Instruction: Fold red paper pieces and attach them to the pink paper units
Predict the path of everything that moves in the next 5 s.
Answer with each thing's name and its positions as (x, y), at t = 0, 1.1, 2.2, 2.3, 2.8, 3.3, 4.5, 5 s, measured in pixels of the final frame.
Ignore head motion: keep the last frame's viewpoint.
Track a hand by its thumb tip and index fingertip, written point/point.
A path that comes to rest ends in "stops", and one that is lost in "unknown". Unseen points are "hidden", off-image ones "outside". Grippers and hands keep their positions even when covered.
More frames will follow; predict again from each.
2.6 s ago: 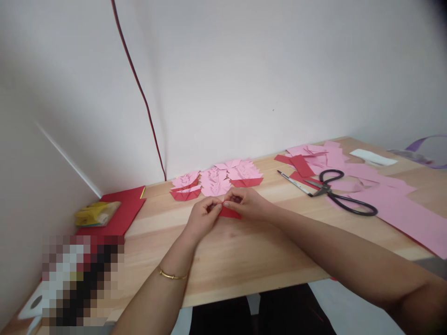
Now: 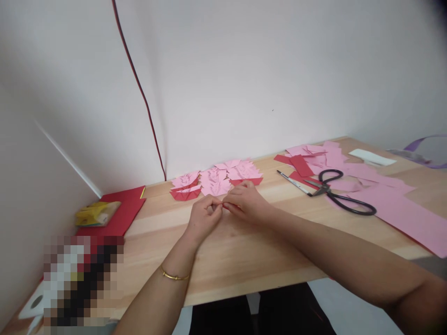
red folded paper piece: (223, 206) (219, 201) (226, 204) (225, 204) (222, 203) (221, 190) (217, 195) (222, 195)
left hand: (220, 207)/(225, 207) (204, 197)/(205, 199) (225, 205)/(232, 199) (222, 205)/(230, 202) (210, 205)/(214, 207) (208, 195)/(207, 192) (221, 202)/(214, 208) (225, 203)/(222, 207)
right hand: (227, 204)/(227, 208) (230, 196)/(238, 203) (227, 202)/(229, 207) (227, 203)/(229, 207) (229, 199)/(233, 202) (234, 187)/(238, 194) (230, 194)/(233, 199) (225, 203)/(223, 205)

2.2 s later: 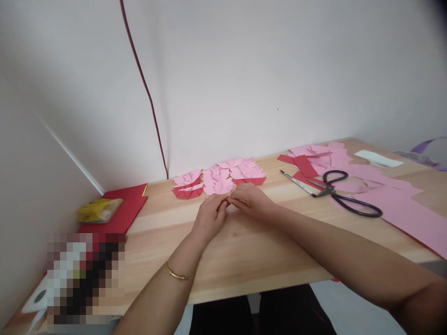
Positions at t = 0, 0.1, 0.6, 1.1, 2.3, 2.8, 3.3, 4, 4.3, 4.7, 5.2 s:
red folded paper piece: (228, 203) (228, 203) (224, 202) (224, 189) (219, 194) (225, 194) (226, 194) (226, 196) (225, 196) (223, 195) (228, 201)
left hand: (227, 204)/(235, 199) (225, 204)/(233, 202) (212, 203)/(216, 206) (211, 194)/(210, 191) (224, 201)/(216, 207) (228, 202)/(224, 206) (222, 199)/(218, 204) (205, 188)/(211, 191) (220, 198)/(217, 199) (214, 192)/(213, 200) (226, 201)/(230, 202)
right hand: (230, 201)/(232, 206) (230, 202)/(232, 206) (232, 198)/(236, 202) (237, 186)/(241, 193) (233, 193)/(236, 198) (229, 203)/(226, 204) (229, 206)/(225, 207) (231, 206)/(230, 208) (229, 206)/(226, 206) (234, 188)/(237, 195) (232, 201)/(230, 203)

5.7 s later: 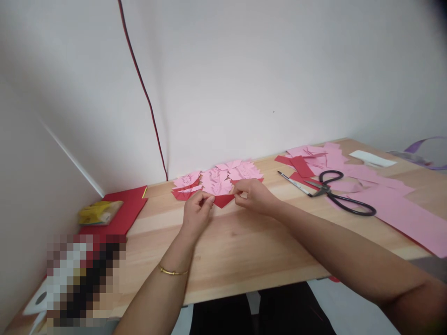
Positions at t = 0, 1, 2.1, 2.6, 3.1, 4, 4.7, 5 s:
right hand: (238, 196)/(237, 199) (234, 194)/(235, 197) (238, 189)/(239, 193) (242, 189)/(242, 192) (242, 190)/(243, 193) (227, 206)/(227, 208) (227, 200)/(228, 213) (226, 198)/(230, 209)

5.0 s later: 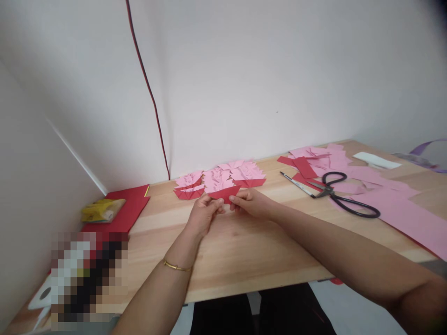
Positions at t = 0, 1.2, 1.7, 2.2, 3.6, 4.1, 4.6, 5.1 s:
red folded paper piece: (225, 195) (222, 201) (221, 203) (214, 191) (220, 196) (217, 197) (221, 201) (223, 196)
left hand: (222, 200)/(219, 200) (220, 200)/(218, 194) (212, 194)/(213, 189) (219, 193)/(215, 189) (222, 195)/(224, 192) (226, 197)/(226, 195) (227, 201)/(229, 202) (234, 205)/(232, 198)
right hand: (229, 198)/(232, 209) (234, 188)/(228, 191) (231, 209)/(239, 212) (226, 208)/(230, 211) (229, 196)/(235, 200) (229, 197)/(234, 201) (235, 196)/(231, 196) (234, 196)/(235, 199)

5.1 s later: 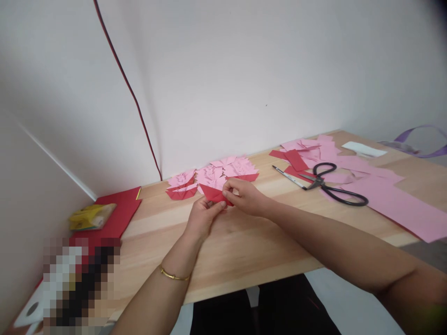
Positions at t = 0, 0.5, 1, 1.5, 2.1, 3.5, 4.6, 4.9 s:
red folded paper piece: (215, 195) (215, 195) (217, 195) (216, 194) (219, 195) (222, 198) (228, 210) (226, 210)
left hand: (226, 203)/(224, 196) (228, 204)/(226, 196) (222, 198)/(221, 195) (220, 198)/(219, 195) (215, 193)/(222, 195) (209, 194)/(211, 195) (230, 224)/(237, 220) (227, 226)/(235, 221)
right hand: (226, 193)/(227, 197) (224, 193)/(225, 198) (225, 191)/(225, 197) (225, 194)/(224, 197) (224, 193)/(227, 196) (229, 197)/(233, 200) (238, 212)/(235, 216) (238, 217)/(238, 219)

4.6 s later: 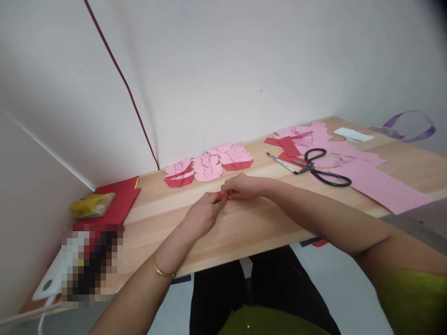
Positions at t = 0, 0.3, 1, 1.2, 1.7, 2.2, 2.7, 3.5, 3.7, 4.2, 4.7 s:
red folded paper piece: (223, 195) (222, 195) (225, 197) (226, 196) (226, 196) (225, 196) (220, 194) (212, 178) stops
left hand: (225, 207)/(232, 202) (223, 208)/(230, 204) (219, 207)/(224, 204) (216, 207)/(224, 204) (212, 207)/(220, 205) (213, 203)/(213, 201) (217, 203)/(211, 196) (216, 182)/(215, 182) (214, 180)/(211, 180) (215, 181)/(213, 177) (215, 181)/(215, 180)
right hand: (233, 196)/(230, 200) (233, 200)/(233, 202) (240, 205)/(237, 204) (241, 205)/(235, 205) (243, 205)/(234, 205) (245, 201)/(237, 203) (217, 181)/(216, 180) (219, 184)/(221, 184) (220, 176)/(220, 172) (219, 179)/(218, 176) (219, 181)/(218, 175)

